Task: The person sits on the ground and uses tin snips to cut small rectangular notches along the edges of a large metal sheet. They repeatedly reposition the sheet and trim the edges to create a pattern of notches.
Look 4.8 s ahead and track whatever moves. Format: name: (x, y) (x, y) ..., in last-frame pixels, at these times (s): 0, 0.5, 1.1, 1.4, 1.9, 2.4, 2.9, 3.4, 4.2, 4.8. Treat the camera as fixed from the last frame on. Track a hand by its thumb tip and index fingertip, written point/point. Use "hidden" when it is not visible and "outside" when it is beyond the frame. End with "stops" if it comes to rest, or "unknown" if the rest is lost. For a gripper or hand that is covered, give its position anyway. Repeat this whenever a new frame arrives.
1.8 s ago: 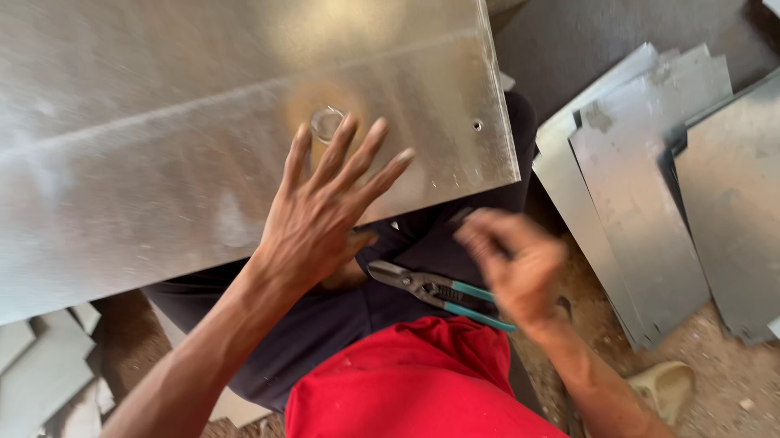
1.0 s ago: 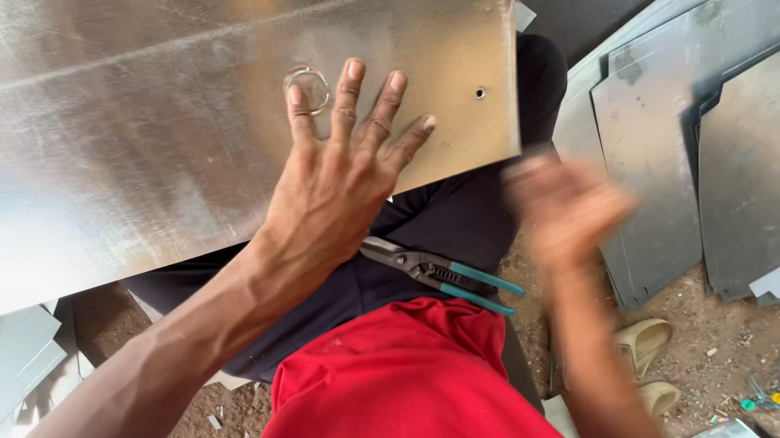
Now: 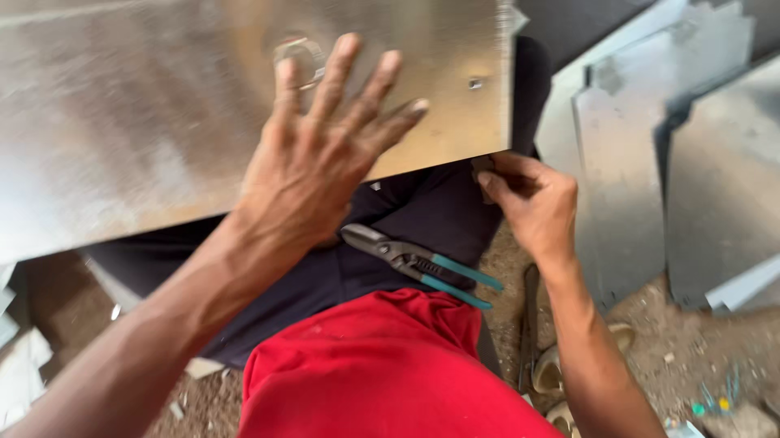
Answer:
large galvanized metal sheet: (238, 103) (259, 120) (146, 217) (144, 221) (177, 195) (250, 148) (261, 145) (251, 145) (207, 120) (237, 89)
teal-handled tin snips: (414, 259) (425, 255) (253, 317) (202, 323) (342, 249) (436, 219) (429, 198) (414, 182) (496, 221) (492, 188)
small dark notched metal template: (484, 170) (505, 158) stops
left hand: (362, 169)/(429, 109) (354, 172)/(370, 187) (225, 315)/(232, 307) (224, 317)/(236, 321) (222, 267)/(233, 242) (382, 166)/(390, 150) (384, 167)/(387, 156) (384, 179)/(388, 166) (440, 113)/(431, 92) (417, 128)/(420, 120)
right hand: (492, 181)/(503, 161) (485, 286)/(489, 267) (412, 304)/(378, 275) (376, 305)/(362, 273) (444, 283)/(425, 260) (445, 312)/(420, 263) (430, 281)/(417, 261) (418, 250)/(414, 238) (496, 281)/(491, 280) (470, 274)/(442, 232)

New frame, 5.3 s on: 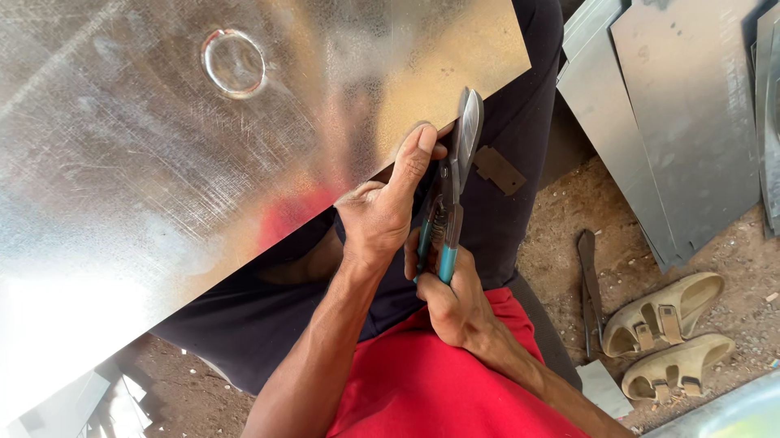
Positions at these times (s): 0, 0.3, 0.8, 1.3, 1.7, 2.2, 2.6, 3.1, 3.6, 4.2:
large galvanized metal sheet: (207, 134) (205, 146) (122, 241) (98, 261) (105, 259) (114, 242) (149, 196) (151, 181) (171, 196) (157, 200)
teal-handled tin snips: (448, 189) (448, 183) (435, 261) (323, 256) (320, 252) (420, 250) (409, 227) (450, 226) (394, 227) (410, 175)
left hand: (424, 142)/(425, 125) (419, 135)/(424, 128) (188, 308)/(189, 301) (186, 332)/(171, 304) (195, 332)/(185, 303) (205, 310)/(203, 271) (314, 188)/(324, 176) (136, 242)/(157, 254) (229, 227)/(250, 204) (213, 212)/(230, 191)
right hand: (427, 282)/(410, 263) (423, 275)/(404, 263) (474, 305)/(444, 268) (368, 296)/(352, 274) (360, 281)/(359, 271) (450, 299)/(442, 288) (416, 307)/(402, 289) (459, 304)/(443, 284) (433, 294)/(414, 263) (479, 218)/(473, 212)

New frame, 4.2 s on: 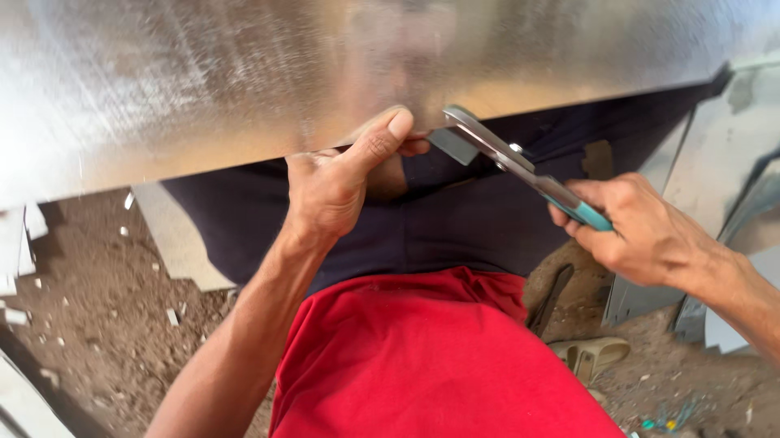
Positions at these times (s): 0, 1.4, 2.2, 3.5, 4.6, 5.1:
large galvanized metal sheet: (341, 73) (328, 61) (82, 149) (138, 129) (143, 145) (247, 110)
teal-handled tin snips: (526, 173) (562, 189) (393, 215) (408, 168) (483, 265) (483, 265)
small dark notched metal template: (597, 159) (597, 159) (597, 159) (597, 159) (597, 159) (580, 179)
left hand: (407, 119)/(411, 104) (456, 201)/(428, 117) (158, 178)/(198, 158) (360, 136)/(372, 107) (56, 313)/(113, 244) (296, 260)/(293, 275)
right hand: (584, 241)/(574, 232) (536, 271)/(529, 255) (431, 287)/(397, 253) (395, 259)/(393, 244) (458, 159)/(457, 136) (572, 201)/(596, 188)

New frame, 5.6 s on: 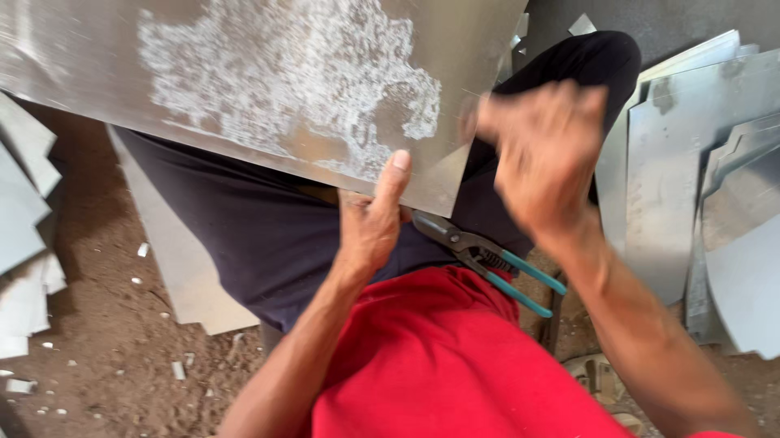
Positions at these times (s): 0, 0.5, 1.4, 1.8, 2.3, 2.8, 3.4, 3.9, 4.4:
large galvanized metal sheet: (280, 79) (265, 65) (273, 30) (359, 50) (407, 72) (426, 80) (347, 97) (172, 109) (157, 108)
teal-handled tin snips: (481, 253) (481, 253) (481, 253) (484, 272) (558, 260) (540, 228) (503, 262) (352, 206) (349, 206)
small dark notched metal template: (470, 118) (471, 132) (473, 156) hidden hidden hidden hidden (398, 139) (398, 139)
left hand: (405, 144)/(409, 147) (405, 133)/(406, 132) (427, 162)/(430, 167) (399, 162)/(390, 145) (538, 140)/(541, 143) (537, 141)/(545, 147) (311, 148)/(317, 139) (202, 217)/(215, 212) (193, 217)/(206, 214)
right hand: (480, 115)/(469, 106) (503, 147)/(487, 138) (522, 136)/(505, 129) (533, 325)/(542, 283) (554, 324)/(534, 291) (546, 294)/(523, 276) (511, 304)/(502, 301) (399, 272)/(362, 242) (383, 258)/(375, 251)

